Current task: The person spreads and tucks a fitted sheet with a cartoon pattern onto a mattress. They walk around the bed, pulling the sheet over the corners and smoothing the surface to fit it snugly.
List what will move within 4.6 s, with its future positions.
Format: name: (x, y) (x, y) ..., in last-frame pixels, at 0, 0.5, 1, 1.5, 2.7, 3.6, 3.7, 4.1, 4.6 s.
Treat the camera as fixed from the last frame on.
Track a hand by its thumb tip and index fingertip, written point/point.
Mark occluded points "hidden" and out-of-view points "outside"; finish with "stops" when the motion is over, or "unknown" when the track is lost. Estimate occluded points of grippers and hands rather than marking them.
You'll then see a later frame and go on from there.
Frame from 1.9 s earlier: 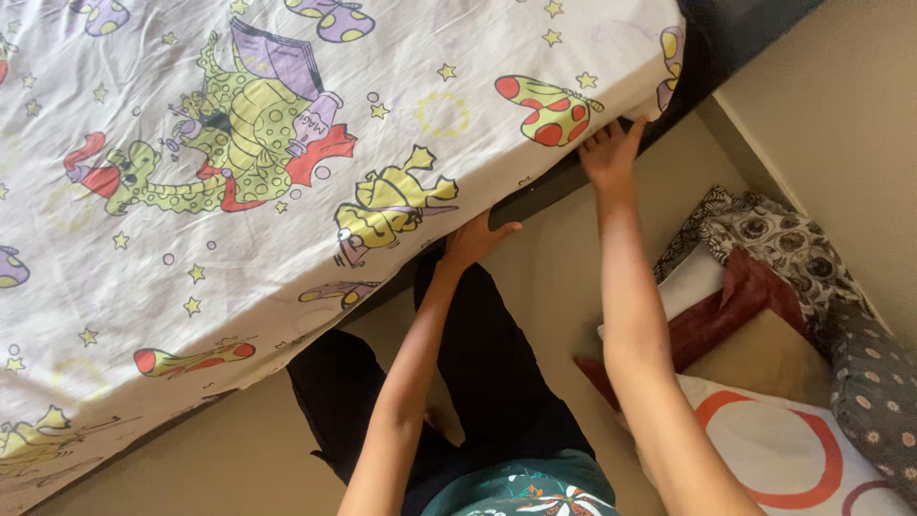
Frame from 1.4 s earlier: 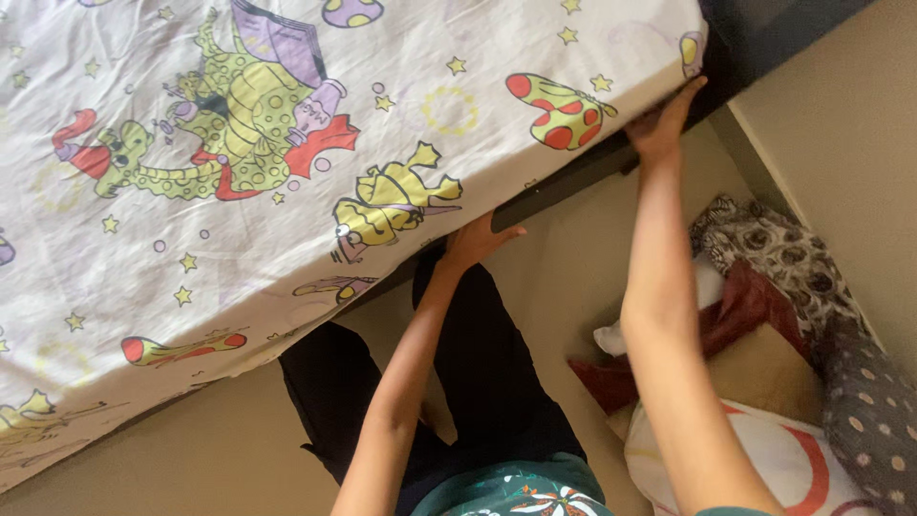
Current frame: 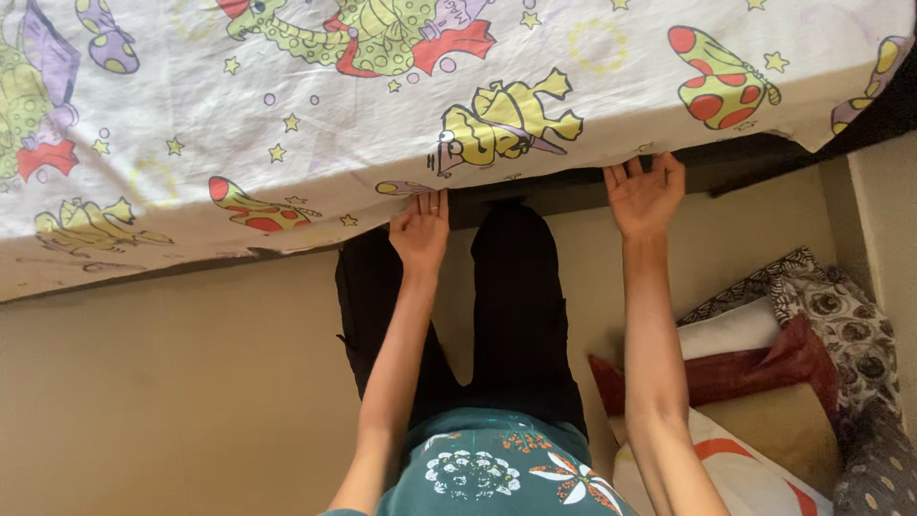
white cartoon-print bedsheet: (372, 107) (358, 104) (361, 83) (362, 96) (460, 51) outside outside outside (122, 55)
left hand: (407, 210)/(414, 184) (389, 191)/(405, 167) (385, 191)/(407, 168) (381, 188)/(407, 165) (375, 169)/(409, 132) (76, 83)/(43, 65) (79, 81)/(45, 62) (81, 79)/(52, 62) (64, 84)/(39, 64)
right hand: (668, 152)/(652, 132) (715, 152)/(666, 152) (873, 137)/(823, 130) (884, 76)/(838, 85) (513, 96)/(502, 62) outside outside outside outside

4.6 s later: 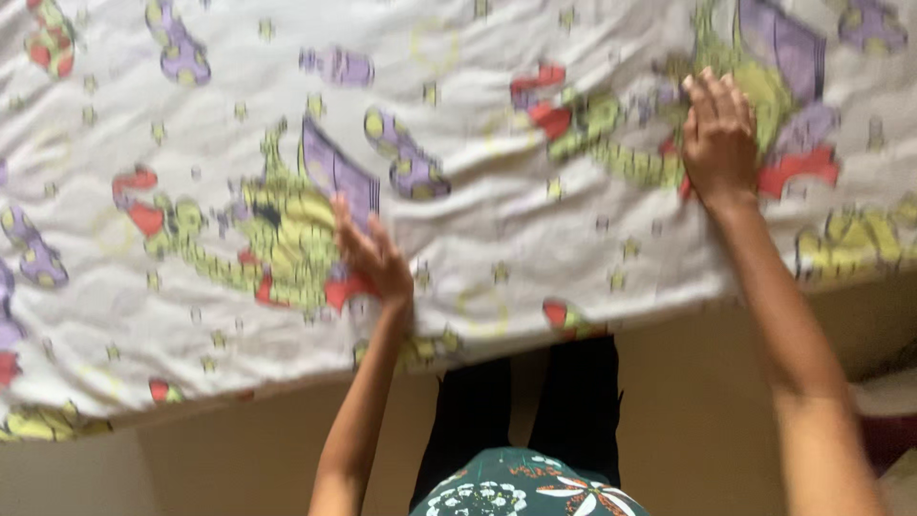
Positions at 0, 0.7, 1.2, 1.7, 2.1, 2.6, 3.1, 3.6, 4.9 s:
white cartoon-print bedsheet: (430, 186) (352, 283) (367, 277) (377, 266) (385, 270) (393, 261) stops
left hand: (374, 220)/(344, 200) (468, 369)/(478, 364) (482, 355)/(488, 348) (478, 349)/(477, 348) (480, 337)/(478, 333) (555, 346)/(576, 321) (559, 337)/(561, 304) (558, 340)/(561, 307) (466, 339)/(449, 301)
right hand: (689, 117)/(688, 86) (597, 285)/(600, 281) (608, 329)/(599, 326) (628, 337)/(617, 324) (591, 299)/(579, 316) (598, 304)/(594, 326) (602, 306)/(594, 331) (648, 313)/(603, 284) (616, 332)/(573, 302)

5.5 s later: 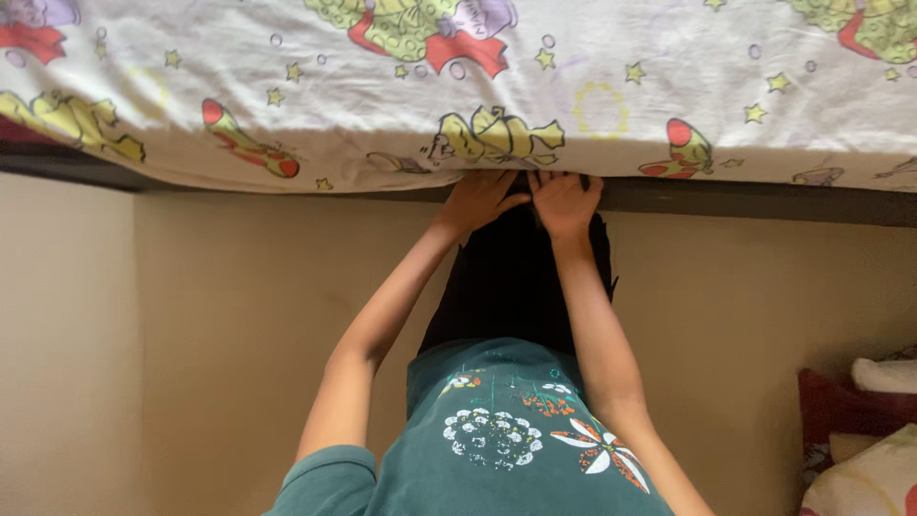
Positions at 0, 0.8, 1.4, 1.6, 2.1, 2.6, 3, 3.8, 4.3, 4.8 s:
white cartoon-print bedsheet: (458, 89) (483, 85) (482, 95) (481, 94) (482, 86) (491, 80) (489, 69) (497, 92) outside outside
left hand: (527, 198)/(518, 163) (439, 178)/(424, 152) (364, 171)/(348, 154) (365, 173)/(347, 158) (297, 168)/(294, 160) (296, 166)/(291, 154) (293, 178)/(282, 165) (345, 119)/(316, 74) (380, 223)/(350, 171) outside
right hand: (599, 168)/(564, 145) (600, 167)/(566, 142) (604, 169)/(569, 144) (602, 167)/(567, 143) (604, 164)/(567, 140) (606, 160)/(569, 135) (612, 151)/(570, 138) (564, 142)/(580, 97) (520, 327)/(523, 302) outside

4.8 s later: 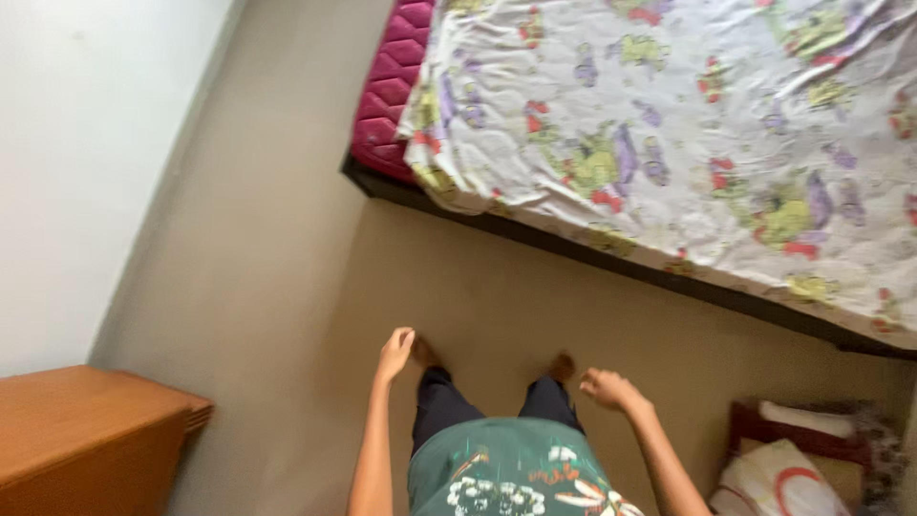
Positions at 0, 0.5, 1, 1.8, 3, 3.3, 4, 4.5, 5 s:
white cartoon-print bedsheet: (681, 129) (681, 129) (681, 129) (681, 129) (467, 139) (476, 147) (447, 132) (440, 137) (440, 135)
left hand: (419, 331)/(416, 327) (331, 267)/(335, 261) (308, 138)/(318, 141) (392, 123)/(395, 117) (436, 132)/(431, 112) (451, 108)/(458, 106) (381, 100)/(397, 98) (389, 96)/(408, 101) (361, 94)/(378, 88)
right hand: (577, 383)/(580, 376) (432, 273)/(437, 268) (404, 217)/(409, 219) (411, 182)/(423, 178) (434, 163)/(448, 145) (432, 162)/(445, 143) (436, 165)/(445, 168) (461, 179)/(470, 175) (450, 185)/(451, 178)

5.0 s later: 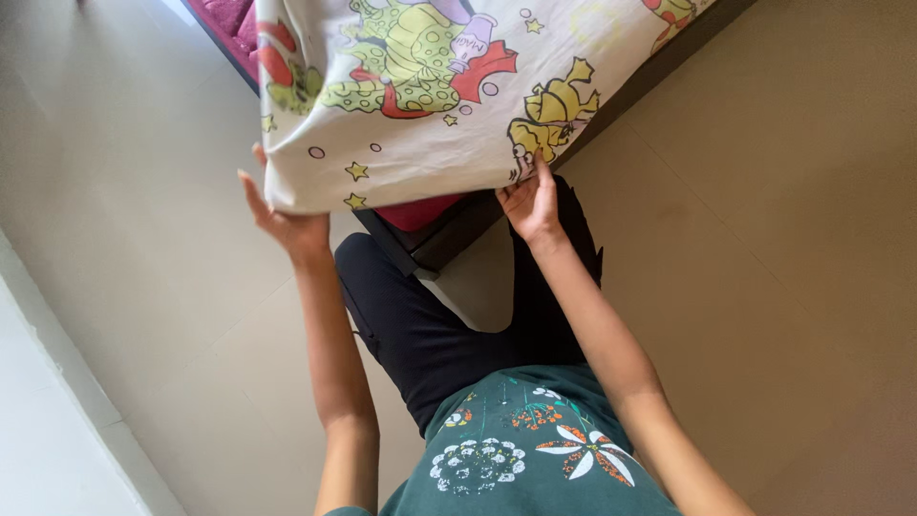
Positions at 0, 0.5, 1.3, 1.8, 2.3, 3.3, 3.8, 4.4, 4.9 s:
white cartoon-print bedsheet: (451, 89) (436, 109) (454, 99) (433, 103) (447, 103) (420, 95) (423, 97) (429, 100) (445, 86)
left hand: (244, 182)/(258, 145) (253, 234)/(214, 203) (270, 121)/(289, 133) (264, 138)/(272, 148) (402, 209)/(404, 187) (505, 169)/(502, 155) (515, 169)/(501, 147) (437, 221)/(436, 200) (451, 209)/(418, 204)
right hand: (541, 153)/(517, 149) (545, 159)/(507, 150) (575, 144)/(544, 130) (519, 203)/(526, 198) (519, 108)/(519, 142) (541, 125)/(528, 150) (599, 121)/(554, 105) (595, 122)/(558, 109) (577, 119)/(541, 108)

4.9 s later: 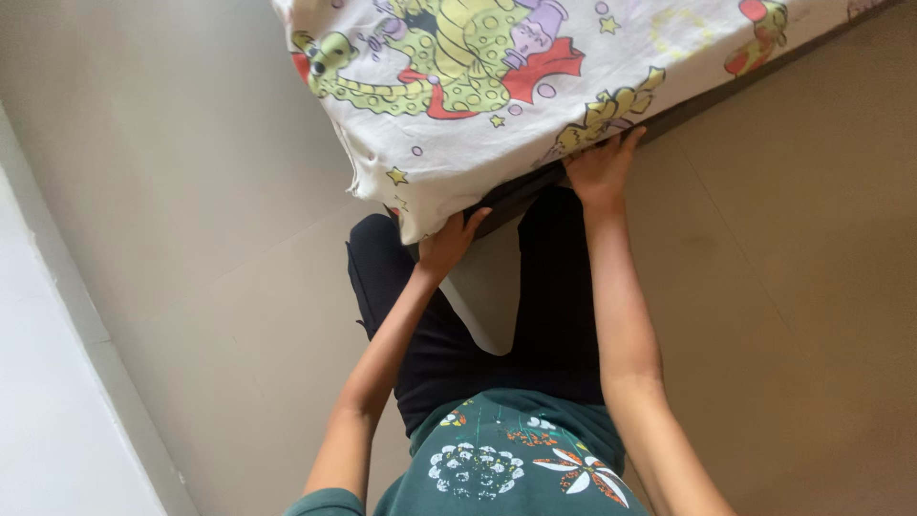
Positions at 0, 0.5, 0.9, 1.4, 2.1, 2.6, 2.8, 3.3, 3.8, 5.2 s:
white cartoon-print bedsheet: (502, 79) (534, 43) (535, 15) outside outside outside outside outside outside outside
left hand: (489, 214)/(454, 204) (490, 222)/(463, 200) (482, 267)/(468, 224) outside outside outside outside outside outside outside
right hand: (645, 131)/(605, 113) (662, 143)/(637, 141) (620, 83)/(625, 64) (479, 27)/outside (484, 53)/(491, 28) (478, 41)/(487, 7) (484, 35)/(492, 1) (501, 23)/outside (550, 20)/outside outside

